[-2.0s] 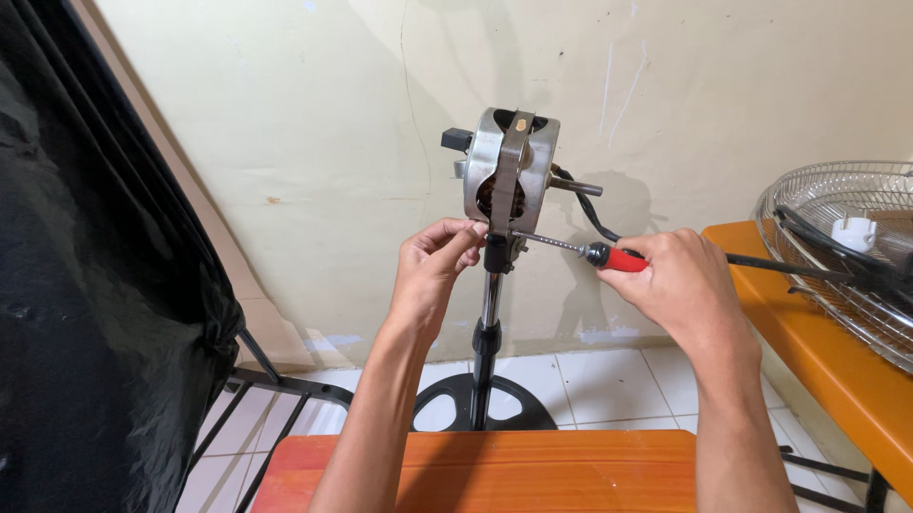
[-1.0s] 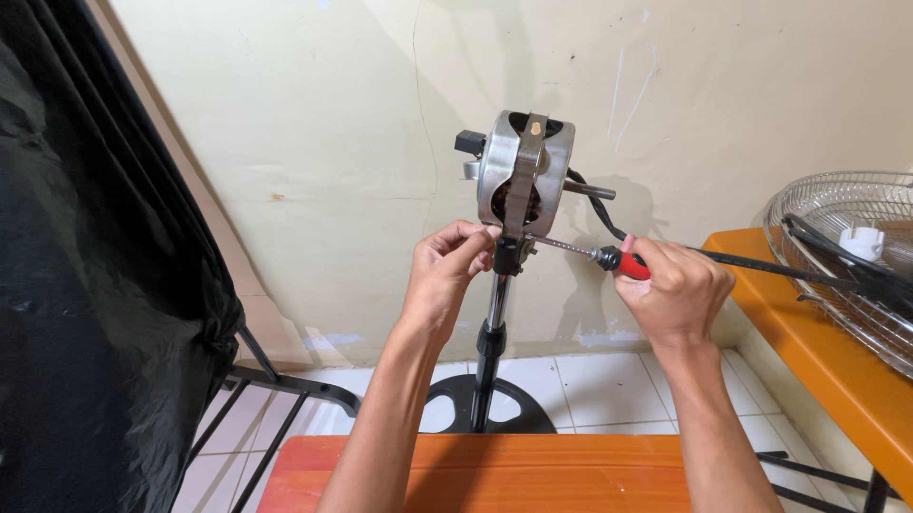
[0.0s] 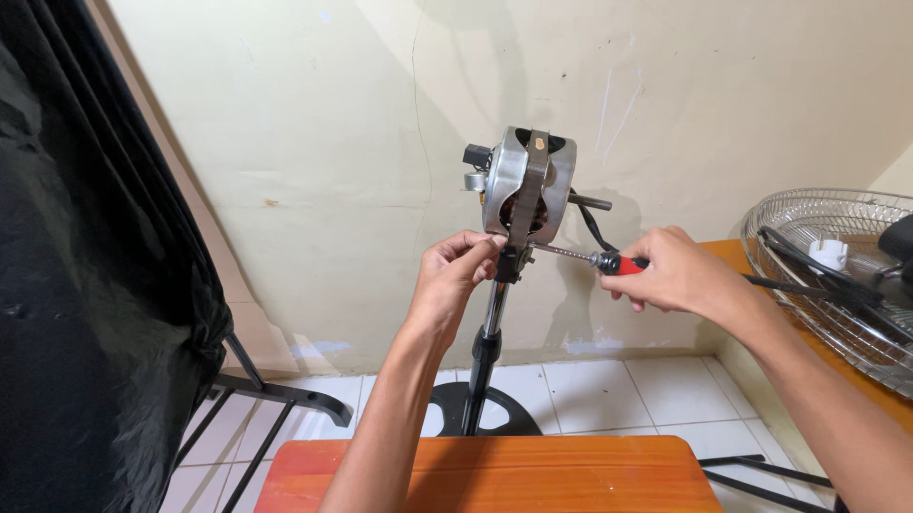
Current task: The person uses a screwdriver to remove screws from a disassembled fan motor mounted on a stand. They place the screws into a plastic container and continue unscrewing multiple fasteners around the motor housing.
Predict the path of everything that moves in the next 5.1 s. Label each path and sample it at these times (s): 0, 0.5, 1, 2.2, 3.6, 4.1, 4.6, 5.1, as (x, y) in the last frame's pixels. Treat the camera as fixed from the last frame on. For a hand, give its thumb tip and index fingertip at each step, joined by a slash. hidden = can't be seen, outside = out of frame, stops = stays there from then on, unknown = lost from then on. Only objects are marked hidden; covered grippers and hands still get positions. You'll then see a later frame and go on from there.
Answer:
left hand: (501, 239)/(500, 251) (498, 237)/(495, 250) (497, 239)/(496, 251) (502, 242)/(504, 249) (490, 232)/(492, 240) (491, 232)/(483, 226) stops
right hand: (605, 281)/(630, 298) (626, 249)/(635, 248) (611, 287)/(627, 261) (619, 274)/(614, 252) (610, 272)/(619, 240) (619, 277)/(619, 244) (615, 267)/(623, 244) (618, 267)/(616, 242)

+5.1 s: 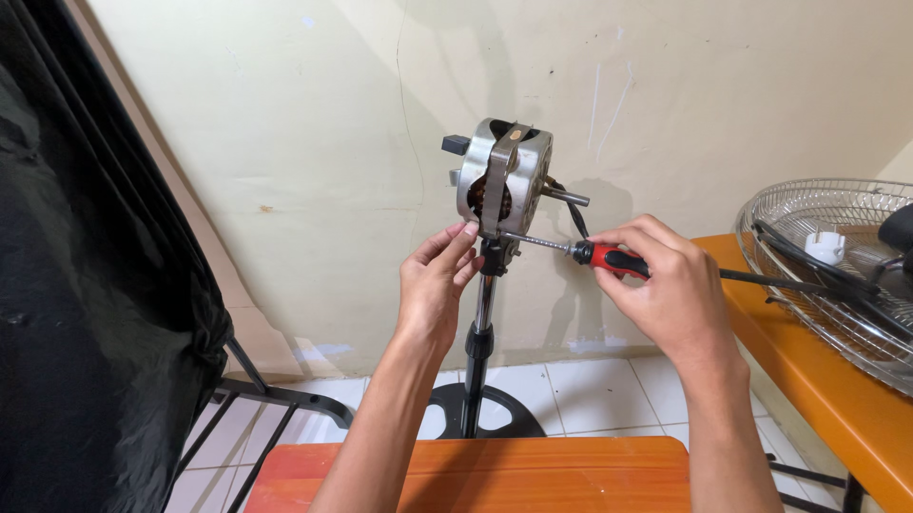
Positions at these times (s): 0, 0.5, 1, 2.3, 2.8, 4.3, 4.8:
right hand: (600, 262)/(597, 238) (585, 272)/(588, 244) (579, 279)/(577, 251) (582, 279)/(581, 251) (580, 279)/(579, 252) (572, 274)/(586, 243) (600, 261)/(593, 239)

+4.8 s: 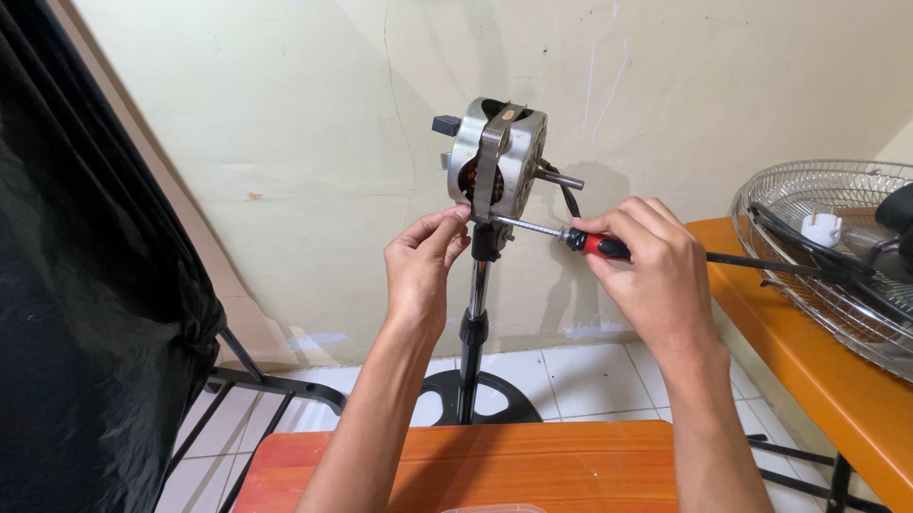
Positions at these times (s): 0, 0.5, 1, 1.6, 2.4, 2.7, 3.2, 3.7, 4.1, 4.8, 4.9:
red and black screwdriver: (573, 238) (569, 242) (565, 241) (561, 243) (562, 242) (561, 243) (560, 243) (562, 245) (561, 250) (557, 260) (556, 260)
left hand: (462, 214)/(464, 215) (459, 213)/(463, 210) (453, 209)/(461, 221) (449, 212)/(455, 205) (453, 213)/(459, 209) (452, 212)/(458, 216) (450, 212)/(443, 210) (438, 216)/(454, 208) stops
right hand: (591, 247)/(583, 224) (570, 253)/(573, 219) (567, 260)/(568, 230) (570, 261)/(564, 232) (578, 257)/(566, 228) (577, 258)/(563, 227) (575, 256)/(563, 228) (575, 264)/(563, 231) (572, 268)/(567, 234) (555, 278)/(552, 248) (553, 278)/(551, 249)

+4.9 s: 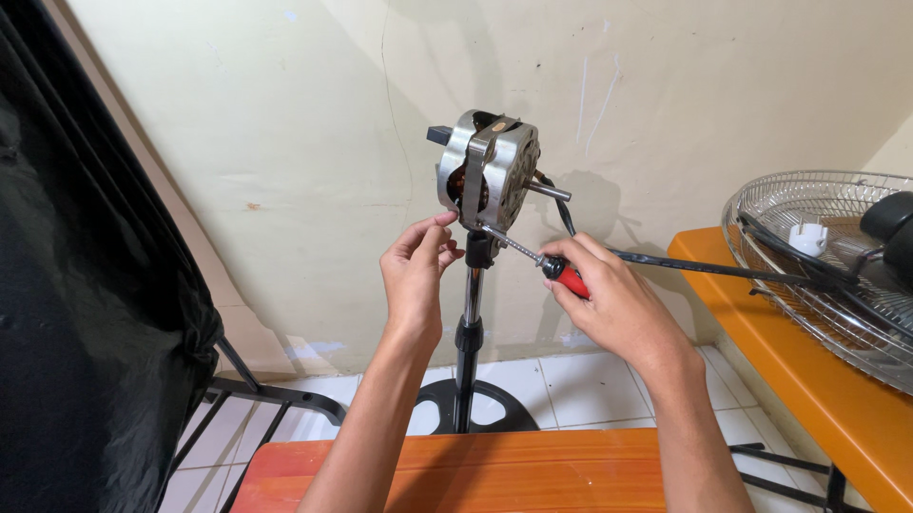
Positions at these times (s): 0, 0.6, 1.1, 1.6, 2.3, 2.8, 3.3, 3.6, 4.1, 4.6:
red and black screwdriver: (552, 266) (570, 271) (535, 267) (554, 259) (594, 287) (560, 422) outside outside (554, 512) (559, 468)
long silver screw: (482, 225) (482, 225) (483, 232) (504, 231) (539, 280) (511, 452) outside outside hidden hidden
small metal nut: hidden hidden hidden hidden (486, 282) (495, 436) hidden hidden hidden hidden
left hand: (441, 227)/(454, 218) (443, 234)/(453, 220) (447, 232)/(455, 223) (467, 242)/(477, 227) (481, 285)/(490, 262) (493, 451)/(504, 419) outside/(488, 496) outside/(487, 510) outside/(486, 487) outside/(500, 492)
right hand: (549, 285)/(546, 256) (541, 277)/(539, 270) (491, 250)/(488, 236) (509, 236)/(506, 240) (549, 273)/(553, 275) (523, 445)/(531, 442) outside/(521, 502) outside/(514, 508) outside/(512, 492) (522, 474)/(530, 468)

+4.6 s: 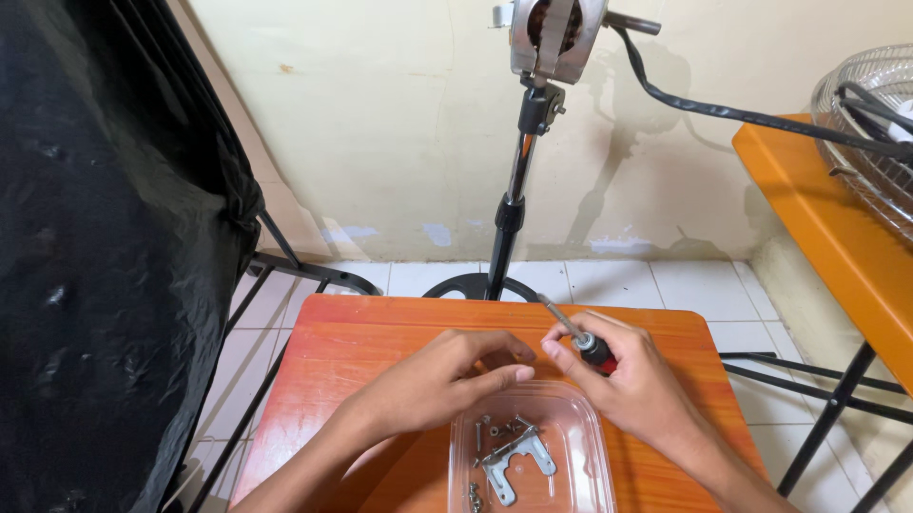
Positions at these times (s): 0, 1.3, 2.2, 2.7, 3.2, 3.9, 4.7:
red and black screwdriver: (589, 346) (532, 31) (541, 70) (505, 61) (465, 41) (492, 29) (450, 26)
silver fan motor: (556, 27) (566, 19) (529, 5) (525, 19) (536, 34) stops
black power cord: (745, 117) (745, 117) (745, 117) (747, 181) (758, 202) (751, 188) (729, 174)
left hand: (527, 372)/(530, 361) (518, 85)/(524, 58) (553, 106)/(537, 33) (524, 96)/(530, 65) (492, 76)/(477, 52) (466, 48)/(456, 13) (409, 28)/(405, 13)
right hand: (552, 349)/(559, 346) (655, 75)/(653, 22) (566, 119)/(561, 61) (630, 116)/(637, 61) (622, 134)/(651, 40) (602, 110)/(629, 50) (570, 89)/outside

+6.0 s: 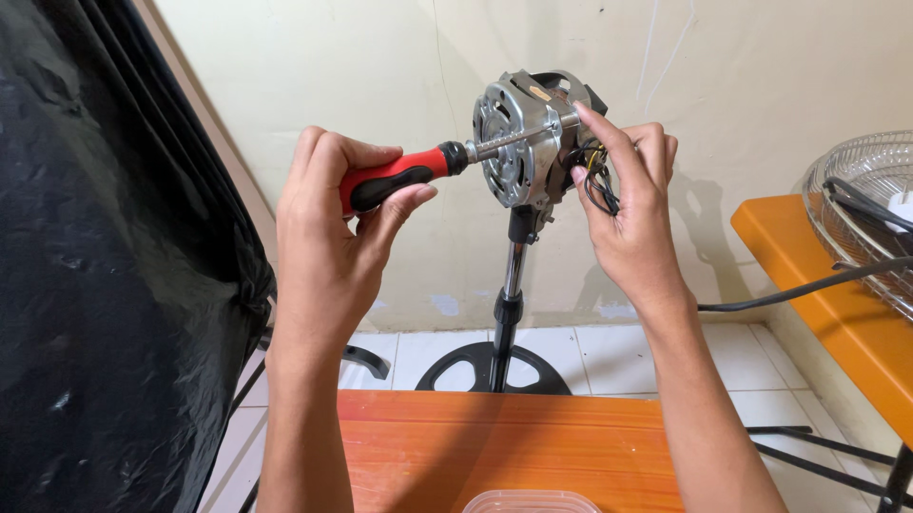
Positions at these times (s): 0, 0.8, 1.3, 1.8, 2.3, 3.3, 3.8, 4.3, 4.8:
red and black screwdriver: (445, 160) (437, 159) (443, 149) (442, 162) (429, 143) (425, 139) (428, 141) (428, 143) (432, 149)
black power cord: (728, 306) (734, 302) (746, 306) (754, 308) (758, 307) (754, 295) stops
left hand: (434, 185)/(385, 158) (426, 183)/(402, 166) (456, 168)/(406, 155) (444, 190)/(419, 150) (401, 124)/(370, 135) (320, 130)/(343, 155) (341, 141)/(349, 143) (341, 151)/(344, 117) (372, 144)/(358, 121)

